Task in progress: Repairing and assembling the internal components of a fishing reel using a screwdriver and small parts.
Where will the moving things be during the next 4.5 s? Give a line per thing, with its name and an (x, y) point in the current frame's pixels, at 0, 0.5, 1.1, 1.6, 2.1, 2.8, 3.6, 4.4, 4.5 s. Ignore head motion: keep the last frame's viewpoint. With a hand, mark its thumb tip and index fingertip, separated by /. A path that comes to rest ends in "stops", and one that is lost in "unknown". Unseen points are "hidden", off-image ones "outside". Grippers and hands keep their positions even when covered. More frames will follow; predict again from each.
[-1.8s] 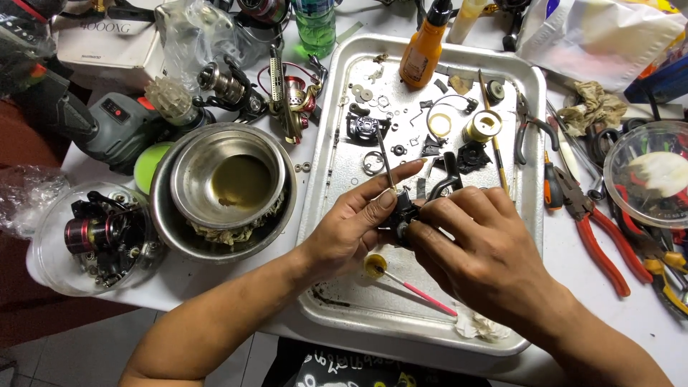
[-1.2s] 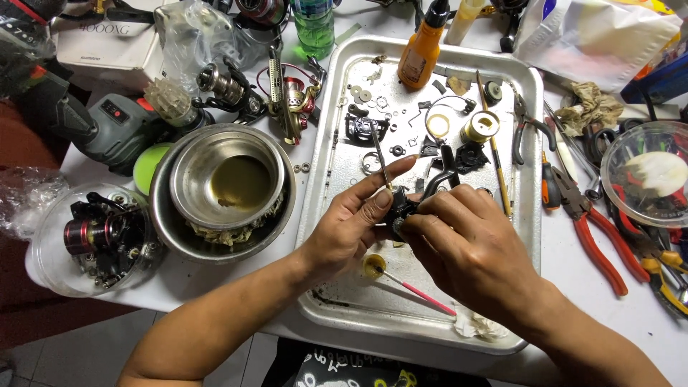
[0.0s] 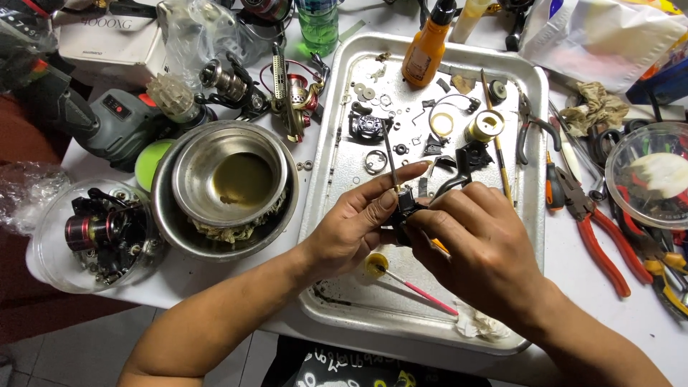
black fishing reel body with shaft: (405, 211) (407, 212) (406, 206) (406, 206) (408, 205) (406, 202) (391, 183) (383, 178) (385, 178)
yellow-handled screwdriver with orange shaft: (443, 248) (443, 248) (443, 248) (443, 248) (443, 248) (443, 248) (443, 248) (443, 248) (470, 267)
left hand: (393, 195)/(421, 168) (394, 195)/(422, 164) (389, 194)/(416, 165) (390, 194)/(416, 167) (394, 197)/(418, 170) (391, 196)/(418, 170) (368, 182)/(390, 144) (357, 170)/(380, 133) (359, 170)/(381, 134)
right hand: (406, 228)/(415, 223) (410, 234)/(413, 224) (407, 230)/(406, 221) (408, 221)/(414, 217) (409, 228)/(411, 221) (407, 219)/(411, 219) (465, 230)/(482, 233) (473, 269)/(496, 268) (464, 277)/(486, 268)

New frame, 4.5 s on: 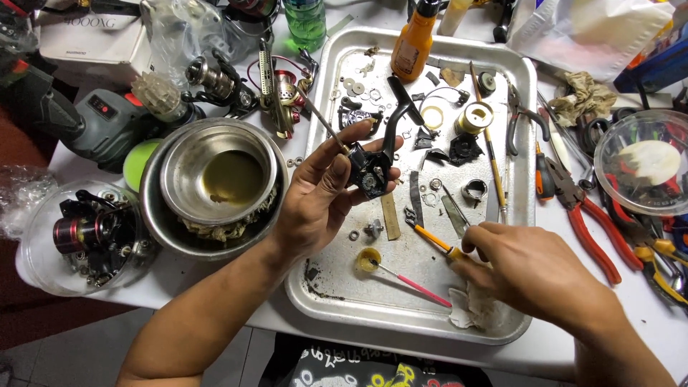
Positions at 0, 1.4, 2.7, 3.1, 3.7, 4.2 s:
black fishing reel body with shaft: (371, 170) (394, 185) (390, 182) (396, 185) (381, 181) (396, 196)
yellow-handled screwdriver with orange shaft: (458, 256) (464, 229) (445, 228) (454, 226) (445, 262) (419, 253)
left hand: (345, 163)/(367, 126) (384, 201)/(403, 163) (382, 191)/(393, 170) (382, 186)/(396, 163) (359, 165)/(381, 146) (383, 189)/(402, 171)
right hand: (455, 268)/(477, 258) (464, 244)/(460, 208) (445, 239)/(445, 208) (461, 239)/(457, 211) (450, 271)/(455, 261) (404, 216)/(407, 217)

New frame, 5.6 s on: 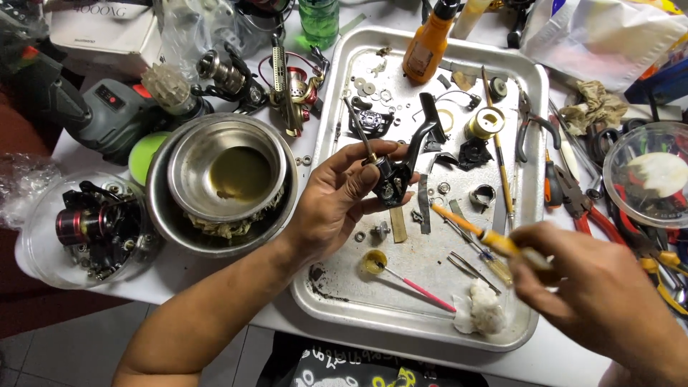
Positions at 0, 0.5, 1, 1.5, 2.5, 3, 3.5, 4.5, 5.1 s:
black fishing reel body with shaft: (392, 181) (398, 183) (400, 182) (401, 181) (407, 206) (410, 208) (408, 206) (389, 181) (391, 189)
yellow-handled screwdriver with orange shaft: (495, 241) (476, 226) (475, 225) (475, 225) (449, 204) (443, 206) (441, 206) (494, 224) (459, 269)
left hand: (373, 172)/(391, 147) (379, 180)/(398, 153) (390, 185)/(404, 154) (391, 185)/(402, 155) (394, 189)/(416, 169) (394, 192)/(410, 160) (392, 191)/(401, 141) (368, 161)/(378, 133) (377, 162)/(379, 157)
right hand: (511, 270)/(514, 252) (492, 247)/(506, 224) (491, 247)/(498, 217) (489, 254)/(494, 218) (411, 223)/(445, 201) (410, 217)/(422, 188) (414, 216)/(429, 202) (486, 241)/(486, 220) (457, 284)/(477, 274)

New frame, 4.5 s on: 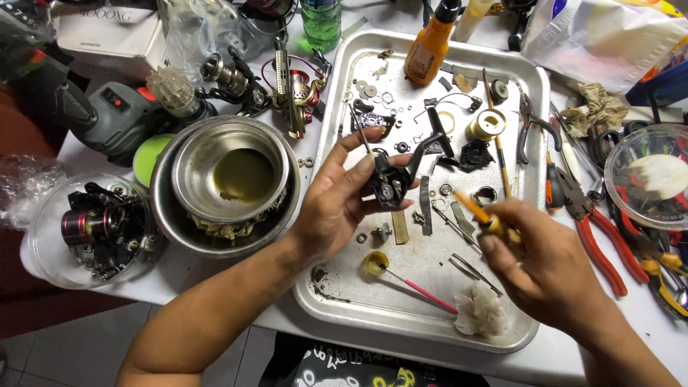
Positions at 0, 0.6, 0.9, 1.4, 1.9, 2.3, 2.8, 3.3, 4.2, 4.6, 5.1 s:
black fishing reel body with shaft: (391, 183) (393, 190) (387, 184) (388, 182) (393, 184) (402, 197) (407, 208) (408, 205) (409, 203) (415, 204) (418, 208)
yellow-handled screwdriver with orange shaft: (496, 226) (461, 270) (462, 276) stops
small metal slider part: (418, 217) (418, 217) (418, 217) (421, 218) (425, 216) (451, 233) (430, 224) (409, 226) (418, 227) (423, 229) (431, 227)
left hand: (370, 163)/(380, 135) (379, 164)/(381, 158) (368, 156)/(369, 150) (368, 162)/(369, 151) (377, 167)/(375, 154) (389, 180)/(386, 167) (400, 206)/(400, 182) (395, 226)/(402, 182) (404, 227)/(405, 181) (409, 230)/(408, 186) (411, 232)/(411, 188)
right hand: (488, 242)/(487, 222) (459, 286)/(478, 275) (447, 241)/(458, 227) (417, 230)/(430, 209) (421, 229)/(432, 216) (455, 246)/(445, 230) (434, 236)/(433, 223) (414, 233)/(416, 219) (424, 238)/(426, 221) (418, 237)/(424, 217) (423, 238)/(427, 223)

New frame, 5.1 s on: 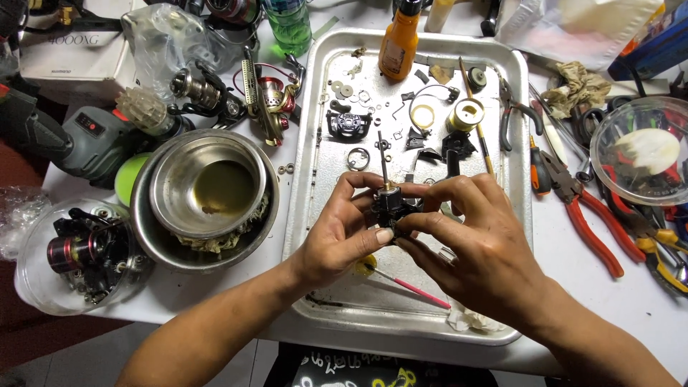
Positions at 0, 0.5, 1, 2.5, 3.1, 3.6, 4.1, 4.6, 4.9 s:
right hand: (398, 239)/(400, 224) (401, 237)/(399, 227) (405, 231)/(400, 229) (403, 241)/(400, 229) (403, 237)/(402, 223) (408, 237)/(411, 224) (441, 199)/(462, 170) (445, 191)/(449, 164) (417, 221)/(420, 199)

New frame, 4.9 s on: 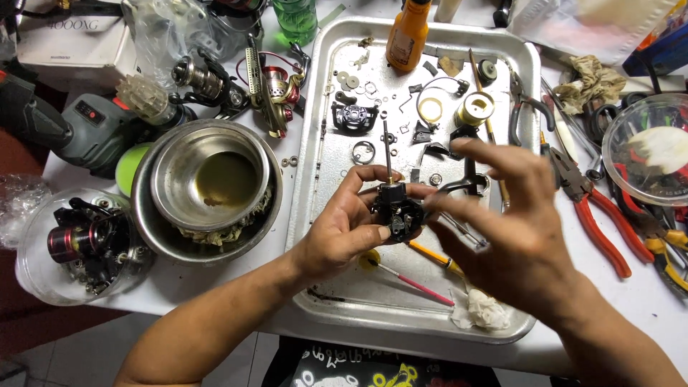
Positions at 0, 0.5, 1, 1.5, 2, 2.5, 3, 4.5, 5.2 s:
black fishing reel body with shaft: (399, 213) (396, 210) (396, 210) (399, 210) (400, 212) (403, 215) (419, 244) (421, 248) (367, 174)
small metal slider part: (398, 226) (396, 226) (395, 228) hidden hidden hidden (412, 262) (414, 264) (368, 189)
left hand: (388, 230)/(394, 180) (391, 227)/(396, 183) (391, 233)/(398, 183) (394, 231)/(401, 183) (399, 238)/(404, 190) (403, 240)/(407, 190) (403, 262)/(423, 219) (406, 264)/(428, 222) (352, 196)/(370, 136)
right hand: (423, 217)/(428, 195) (408, 229)/(407, 224) (399, 232)/(407, 224) (404, 232)/(407, 229) (402, 237)/(411, 232) (403, 237)/(409, 234) (453, 176)/(435, 158) (435, 193)/(435, 200) (469, 318)/(495, 314)

